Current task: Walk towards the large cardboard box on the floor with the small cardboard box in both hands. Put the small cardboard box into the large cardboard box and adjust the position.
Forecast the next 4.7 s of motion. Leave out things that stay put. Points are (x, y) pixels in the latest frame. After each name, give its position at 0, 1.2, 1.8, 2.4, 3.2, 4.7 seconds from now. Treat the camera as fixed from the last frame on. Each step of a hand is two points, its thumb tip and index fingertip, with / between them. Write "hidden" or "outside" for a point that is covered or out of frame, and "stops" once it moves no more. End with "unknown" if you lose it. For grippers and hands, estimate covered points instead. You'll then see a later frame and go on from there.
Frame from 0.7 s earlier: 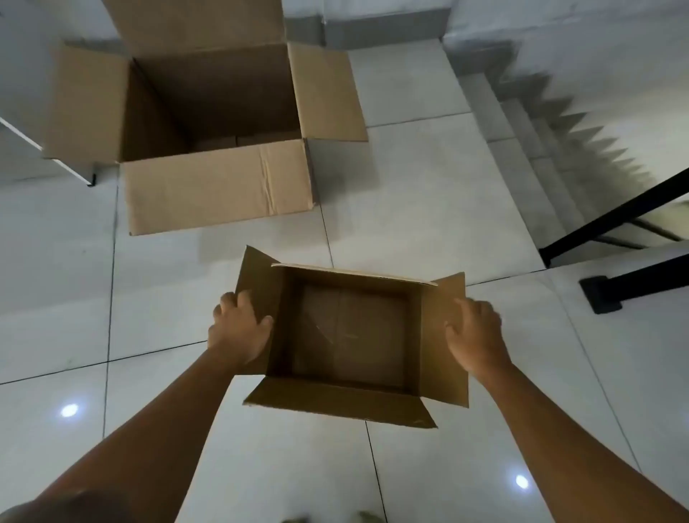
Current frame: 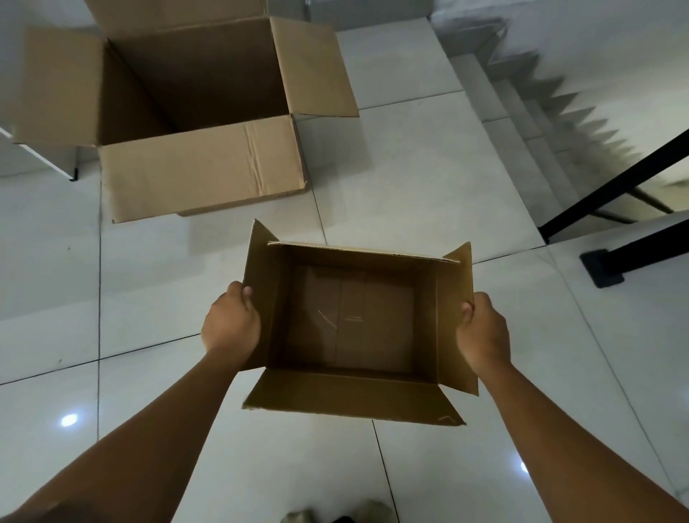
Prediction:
small cardboard box: (355, 324) (283, 128) (210, 87) (226, 142) (246, 167) (194, 108)
left hand: (242, 285)/(240, 294) outside outside outside/(12, 28) (90, 76)/(93, 84) (97, 70)/(89, 71)
right hand: (469, 304)/(468, 305) outside outside outside (274, 50)/(282, 51) (216, 49)/(228, 29)

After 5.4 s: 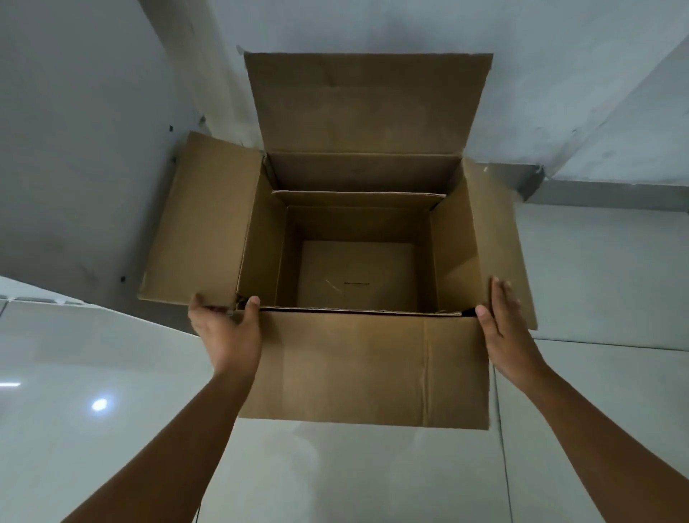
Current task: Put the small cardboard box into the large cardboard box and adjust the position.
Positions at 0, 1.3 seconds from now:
large cardboard box: (360, 243) (286, 180)
left hand: (255, 296)/(204, 288) (231, 248)/(172, 217)
right hand: (478, 306)/(494, 277) (374, 222)/(390, 201)

